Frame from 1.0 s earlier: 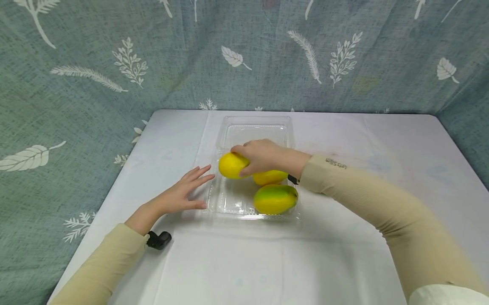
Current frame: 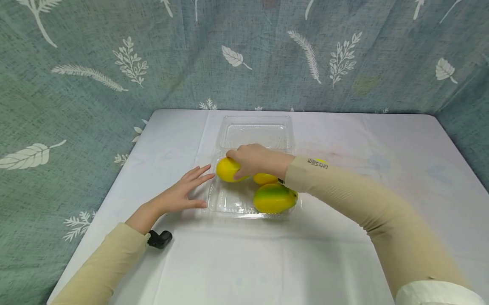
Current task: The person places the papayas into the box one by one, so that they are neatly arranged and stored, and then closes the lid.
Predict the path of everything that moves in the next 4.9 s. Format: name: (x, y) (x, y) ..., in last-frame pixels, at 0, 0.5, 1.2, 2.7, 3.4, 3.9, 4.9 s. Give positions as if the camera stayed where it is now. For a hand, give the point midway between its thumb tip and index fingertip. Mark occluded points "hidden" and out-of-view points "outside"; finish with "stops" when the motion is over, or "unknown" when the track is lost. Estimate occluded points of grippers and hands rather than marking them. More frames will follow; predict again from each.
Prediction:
yellow-green papaya: (320, 164) (320, 164) (320, 164) (320, 164) (326, 173) stops
right hand: (222, 168) (223, 170) (231, 155) (305, 158) (311, 170) (311, 172) (315, 170)

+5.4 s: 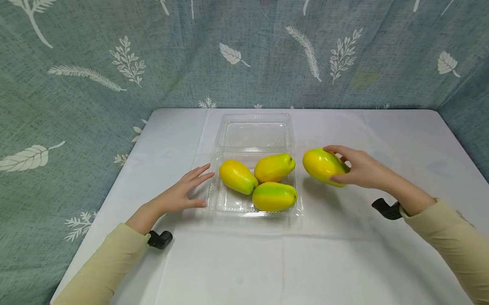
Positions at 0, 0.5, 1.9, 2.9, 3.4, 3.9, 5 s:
yellow-green papaya: (325, 167) (314, 167) (258, 182) (239, 194) (235, 196) stops
right hand: (316, 164) (304, 165) (251, 178) (229, 191) (224, 195) stops

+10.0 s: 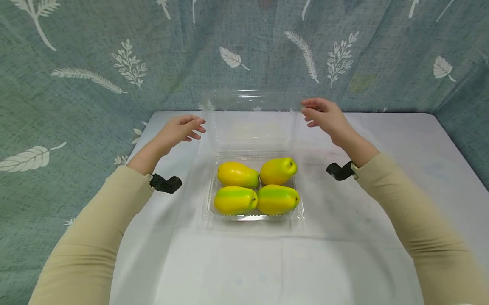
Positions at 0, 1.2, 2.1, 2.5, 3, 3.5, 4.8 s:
clear plastic clamshell box: (254, 169) (253, 180) (260, 165) (263, 160) (264, 157) stops
left hand: (195, 122) (185, 157) (205, 175) (210, 173) (215, 175) (211, 174) (216, 176)
right hand: (291, 108) (300, 154) (299, 172) (298, 174) (298, 175) (299, 178) (293, 180)

